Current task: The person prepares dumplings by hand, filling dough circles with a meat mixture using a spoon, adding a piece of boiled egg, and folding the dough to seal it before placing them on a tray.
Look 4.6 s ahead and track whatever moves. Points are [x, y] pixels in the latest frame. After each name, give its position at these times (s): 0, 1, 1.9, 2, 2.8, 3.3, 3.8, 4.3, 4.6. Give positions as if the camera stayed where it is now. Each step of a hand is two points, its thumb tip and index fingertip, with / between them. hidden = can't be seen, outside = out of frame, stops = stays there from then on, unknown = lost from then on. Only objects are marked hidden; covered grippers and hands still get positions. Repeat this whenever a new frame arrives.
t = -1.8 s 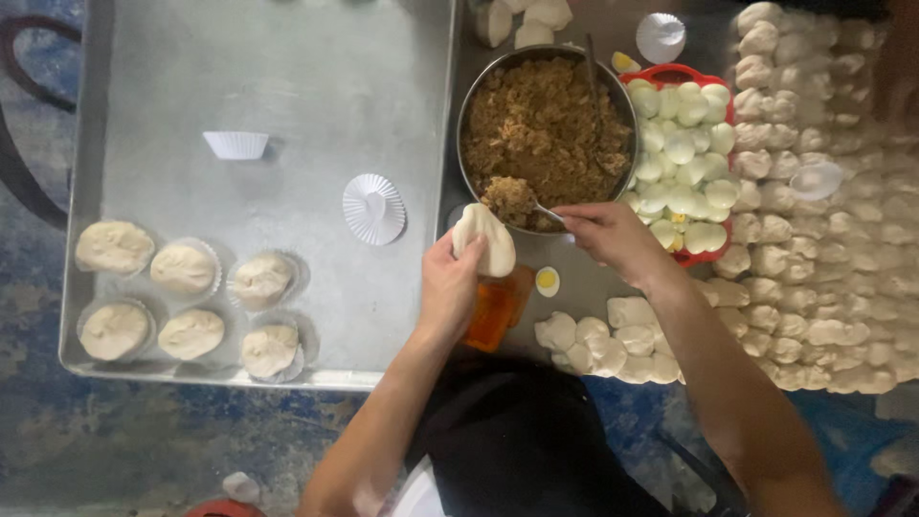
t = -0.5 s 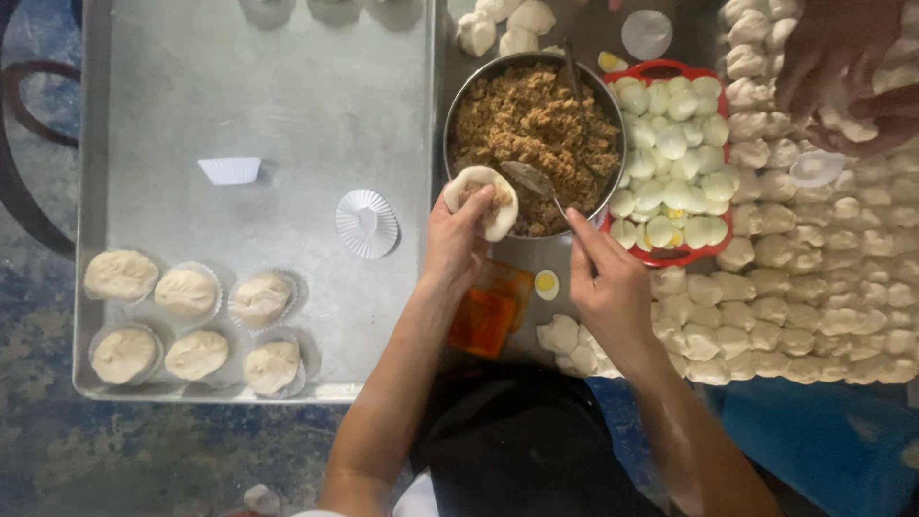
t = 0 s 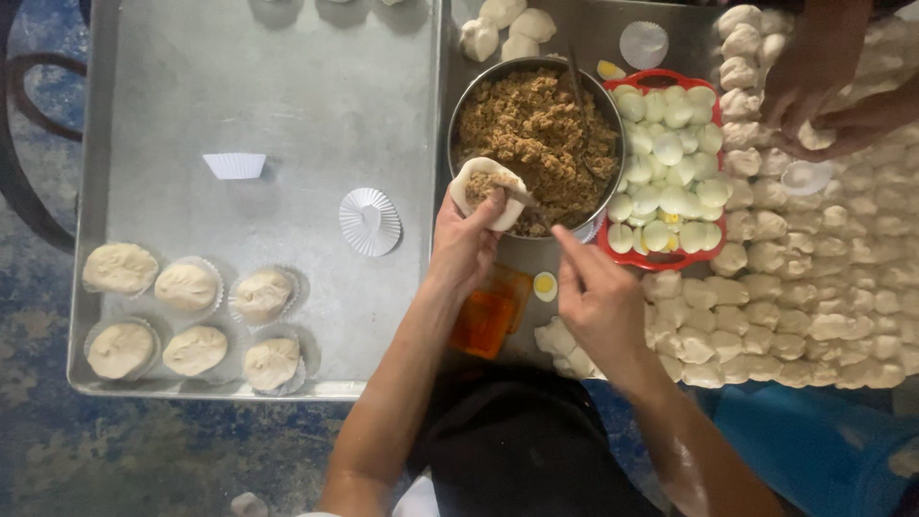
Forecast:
dough wrapper: [488, 192] [474, 197] [482, 209] [468, 213] [454, 245] [452, 239] [462, 241] [570, 295] [584, 297]
metal spoon: [531, 205] [562, 188] [538, 224] [548, 229] [566, 233] stops
boiled egg half: [544, 286] [544, 286] [544, 286] [544, 286] [589, 277] [578, 290] [602, 296] [640, 318] [641, 315]
left hand: [495, 190]/[488, 169] [481, 203]/[468, 170] [468, 200]/[480, 182] [454, 206]/[461, 189] [442, 237]/[448, 220] [443, 231]/[450, 216] [455, 233]/[463, 218] [562, 277]/[573, 272] [597, 304]/[593, 279]
right hand: [564, 258]/[556, 225] [589, 231]/[586, 204] [546, 236]/[548, 233] [571, 220]/[578, 202] [567, 284]/[575, 264] [580, 285]/[579, 282] [597, 297]/[590, 282] [616, 327]/[619, 298] [612, 332]/[622, 307]

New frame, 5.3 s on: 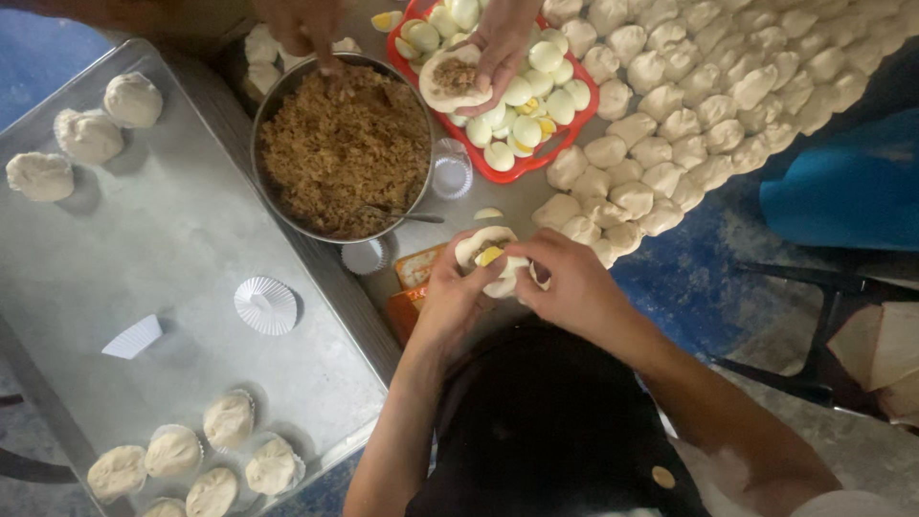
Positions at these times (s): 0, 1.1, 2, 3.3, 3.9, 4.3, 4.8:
dough wrapper: [491, 260] [518, 256] [518, 270] [522, 284] [500, 257] [500, 250] [509, 242]
left hand: [499, 258]/[495, 231] [519, 265]/[518, 223] [521, 277]/[522, 239] [524, 279]/[539, 261] [497, 262]/[490, 225] [507, 261]/[484, 222] [502, 278]/[490, 226]
right hand: [520, 275]/[506, 251] [560, 235]/[554, 219] [551, 266]/[559, 257] [539, 286]/[531, 267] [521, 270]/[522, 242] stops

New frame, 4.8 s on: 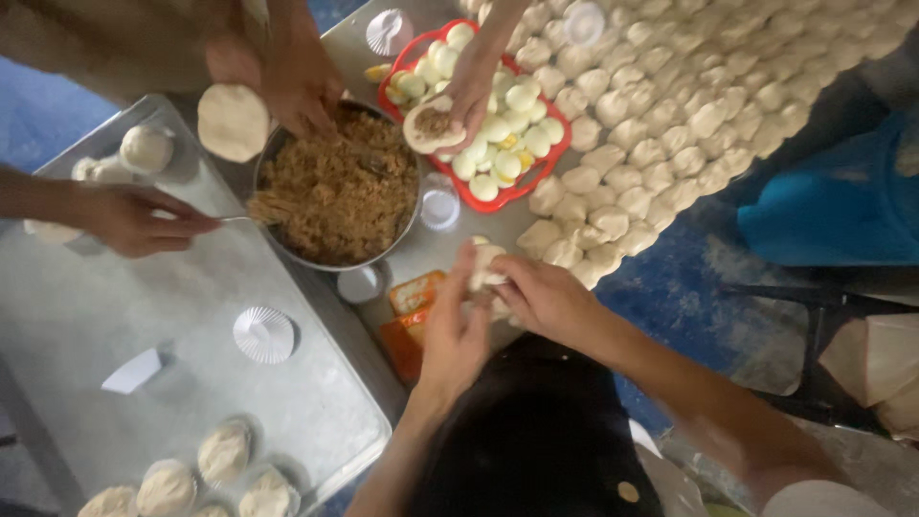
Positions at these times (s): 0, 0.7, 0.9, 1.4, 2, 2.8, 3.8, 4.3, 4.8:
dough wrapper: [485, 267] [473, 278] [475, 275] [483, 280] [478, 277] [469, 270] [263, 330] [310, 325] [235, 307]
white paper liner: [264, 335] [264, 335] [264, 335] [264, 335] [264, 335] [264, 335] [264, 335] [298, 341] [235, 325]
left hand: [481, 301]/[467, 253] [455, 293]/[464, 256] [447, 276]/[463, 253] [460, 271]/[468, 243] [433, 264]/[474, 250] [423, 266]/[449, 250] [246, 429]/[244, 411] [250, 402]/[243, 385] [279, 409]/[287, 400]
right hand: [499, 290]/[496, 267] [487, 289]/[484, 267] [485, 287]/[488, 265] [493, 284]/[495, 257] [484, 290]/[482, 274] [490, 282]/[476, 230] [246, 378]/[205, 374] [296, 377]/[270, 362] [194, 392]/[143, 338]

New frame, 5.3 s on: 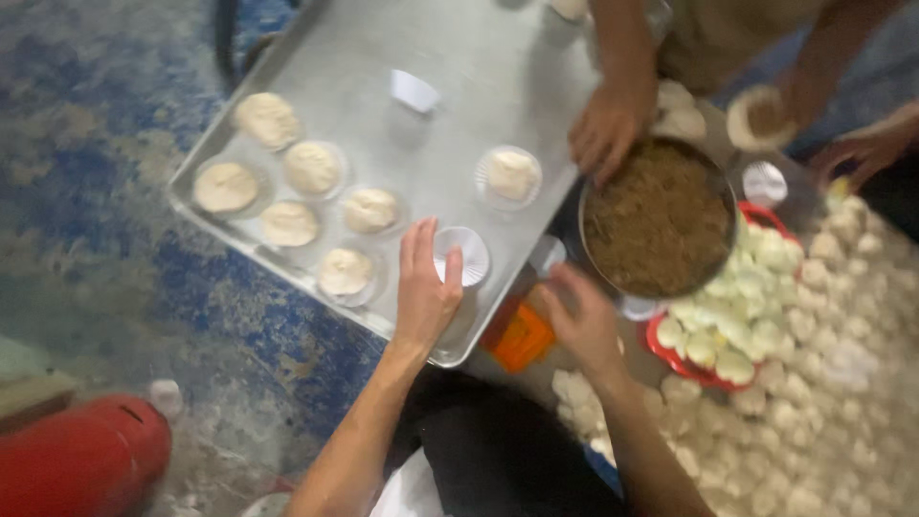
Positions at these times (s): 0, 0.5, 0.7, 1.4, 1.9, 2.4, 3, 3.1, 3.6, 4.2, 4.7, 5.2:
dough wrapper: hidden hidden hidden [663, 407] [646, 373] [690, 375] [646, 400] [644, 398] [573, 339] [555, 339] [563, 327] [558, 302]
metal spoon: [711, 203] [711, 203] [711, 203] [711, 203] [711, 203] [711, 203] [711, 203] [711, 203] [711, 203] [715, 173] [719, 284] [725, 270]
left hand: [456, 252]/[433, 221] [561, 198]/[559, 152] [590, 233]/[594, 194] [610, 281]/[627, 254] [679, 289]/[728, 308] [684, 290]/[739, 296] [673, 381]/[709, 346] [647, 423]/[662, 407] [579, 330]/[587, 337] [560, 333]/[564, 342] [564, 313]/[577, 314] [561, 306]/[569, 288]
right hand: [546, 294]/[556, 266] [621, 405]/[627, 392] [692, 436]/[699, 425] [663, 411]/[678, 407] [663, 366]/[661, 348] [693, 388]/[783, 350] [645, 411]/[679, 409] [651, 406]/[673, 397] [677, 310]/[669, 297] [721, 165]/[735, 169] [773, 287]/[770, 287] [731, 296]/[734, 276]

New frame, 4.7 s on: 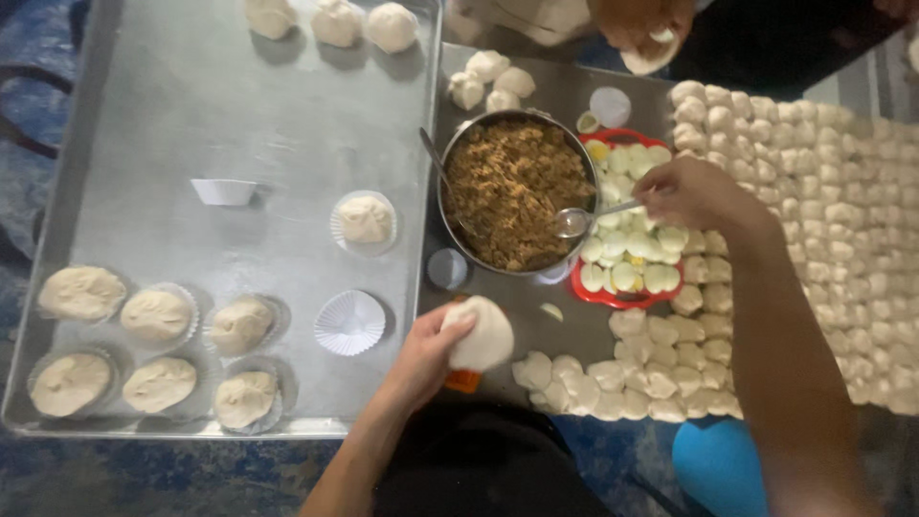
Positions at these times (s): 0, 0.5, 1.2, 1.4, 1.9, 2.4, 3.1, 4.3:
dough wrapper: [478, 333] [468, 304] [471, 280] [468, 288] [500, 225] [518, 221] [506, 227] [515, 245]
metal spoon: [597, 214] [593, 205] [529, 259] [534, 252] [535, 231] [549, 233] [555, 235] [585, 229]
left hand: [471, 321]/[486, 312] [472, 308]/[473, 285] [477, 285]/[479, 269] [476, 291]/[476, 272] [503, 210]/[505, 203] [520, 216]/[522, 197] [512, 220]/[507, 202] [509, 222]/[523, 212]
right hand: [638, 198]/[637, 198] [605, 228]/[601, 208] [544, 268]/[536, 260] [559, 261]/[547, 256] [547, 262]/[544, 235] [567, 284]/[566, 249] [581, 284]/[578, 255] [609, 275]/[605, 245]

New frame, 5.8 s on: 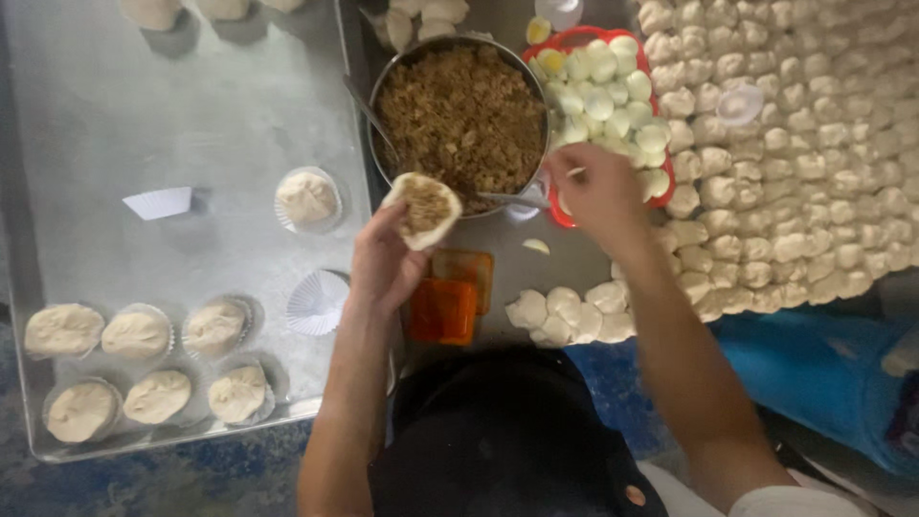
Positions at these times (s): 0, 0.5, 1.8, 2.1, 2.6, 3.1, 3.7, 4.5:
dough wrapper: [422, 210] [459, 226] [536, 262] [543, 268] [523, 233] [532, 241] [557, 257] [599, 296]
boiled egg sliver: [536, 246] [531, 241] [539, 261] [543, 267] [525, 228] [537, 235] [561, 253] hidden
left hand: [398, 202]/[417, 186] [428, 212]/[459, 201] [542, 263]/[544, 234] [545, 267]/[549, 235] [521, 229]/[516, 202] [538, 238]/[532, 213] [566, 258]/[567, 231] [600, 288]/[608, 269]
right hand: [550, 169]/[554, 164] [530, 246]/[536, 230] [573, 268]/[568, 246] [559, 259]/[553, 244] [546, 278]/[558, 249] [555, 260]/[567, 235] [579, 275]/[577, 252] [626, 311]/[635, 292]

